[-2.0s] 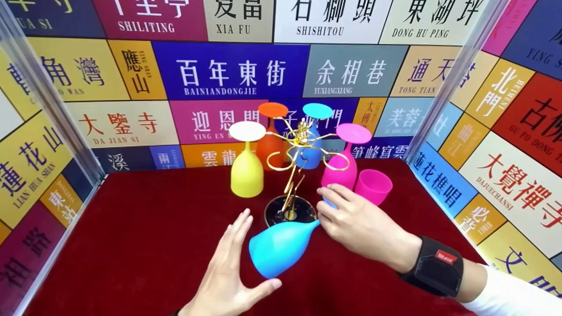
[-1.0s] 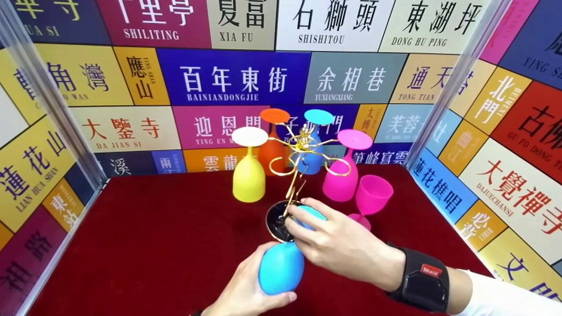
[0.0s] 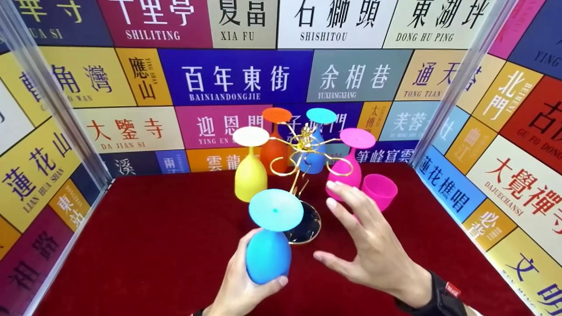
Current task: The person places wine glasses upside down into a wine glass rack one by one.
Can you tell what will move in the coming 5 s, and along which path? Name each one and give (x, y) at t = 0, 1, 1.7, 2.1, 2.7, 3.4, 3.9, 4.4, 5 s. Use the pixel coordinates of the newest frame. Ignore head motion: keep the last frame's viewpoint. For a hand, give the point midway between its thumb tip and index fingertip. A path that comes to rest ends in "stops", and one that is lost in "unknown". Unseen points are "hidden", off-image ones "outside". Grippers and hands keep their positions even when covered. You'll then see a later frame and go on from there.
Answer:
blue plastic wine glass: (270, 246) (248, 193) (261, 184) (269, 185) (276, 189) (281, 195) (279, 203) (277, 204) (277, 207)
left hand: (280, 247) (258, 195) (271, 187) (278, 186) (284, 188) (288, 195) (287, 202) (283, 203) (274, 217)
right hand: (325, 224) (337, 247) (339, 250) (341, 251) unknown

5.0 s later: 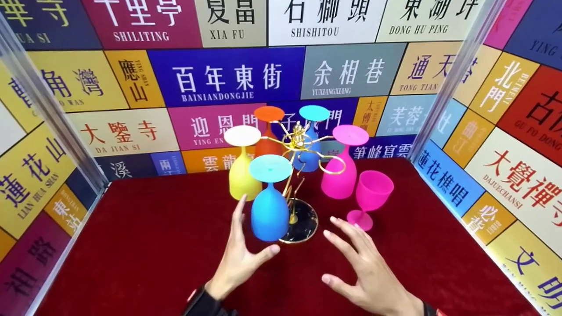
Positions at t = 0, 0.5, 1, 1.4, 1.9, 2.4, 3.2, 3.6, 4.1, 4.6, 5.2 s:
pink plastic wine glass: (371, 195) (371, 195) (371, 195) (371, 195) (371, 195) (371, 195) (374, 193) (378, 188) (382, 187) (378, 194) (358, 211)
left hand: (267, 217) (273, 230) (280, 239) (285, 241) (285, 241) (285, 240) (287, 245) stops
right hand: (330, 249) (343, 212) (361, 189) (379, 179) (386, 175) (389, 179) (388, 181) (392, 175) (391, 175) (388, 182) (370, 200)

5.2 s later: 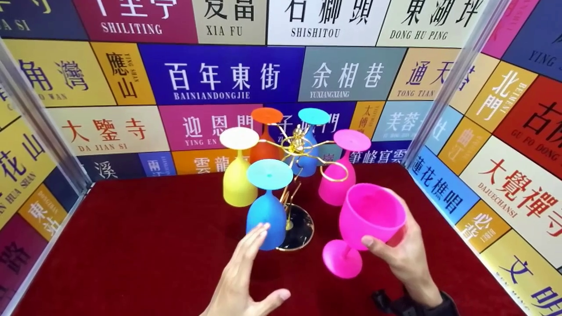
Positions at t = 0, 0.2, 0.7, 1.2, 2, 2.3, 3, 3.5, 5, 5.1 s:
pink plastic wine glass: (367, 222) (358, 232) (335, 252) (324, 263) (321, 263) (321, 261) (308, 278) (304, 282) (294, 280) (292, 280)
left hand: (285, 258) (291, 261) (304, 270) (313, 278) (310, 284) (302, 289) (264, 291) (253, 288) (280, 269) (286, 270)
right hand: (374, 208) (366, 218) (344, 239) (336, 248) (332, 249) (336, 244) (349, 255) (316, 281) (303, 274) (302, 274)

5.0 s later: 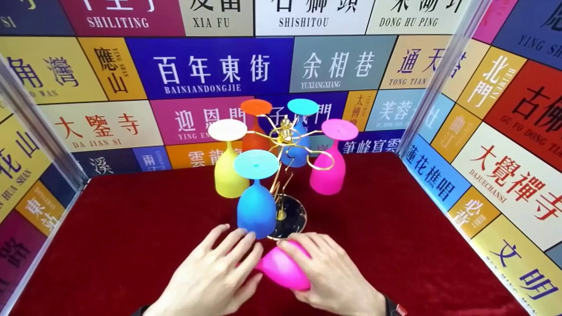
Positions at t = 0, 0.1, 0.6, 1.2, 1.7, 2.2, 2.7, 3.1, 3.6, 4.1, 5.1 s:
pink plastic wine glass: (280, 266) (280, 265) (284, 255) (304, 246) (313, 239) (315, 228) (311, 221) (314, 211) (308, 192) (304, 184) (318, 189)
left hand: (267, 256) (272, 256) (268, 250) (272, 244) (277, 243) (286, 250) (291, 259) (292, 264) (300, 269) (303, 274) unknown
right hand: (291, 260) (290, 260) (294, 250) (304, 241) (312, 231) (313, 224) (309, 220) (316, 208) (310, 189) (306, 180) (320, 185)

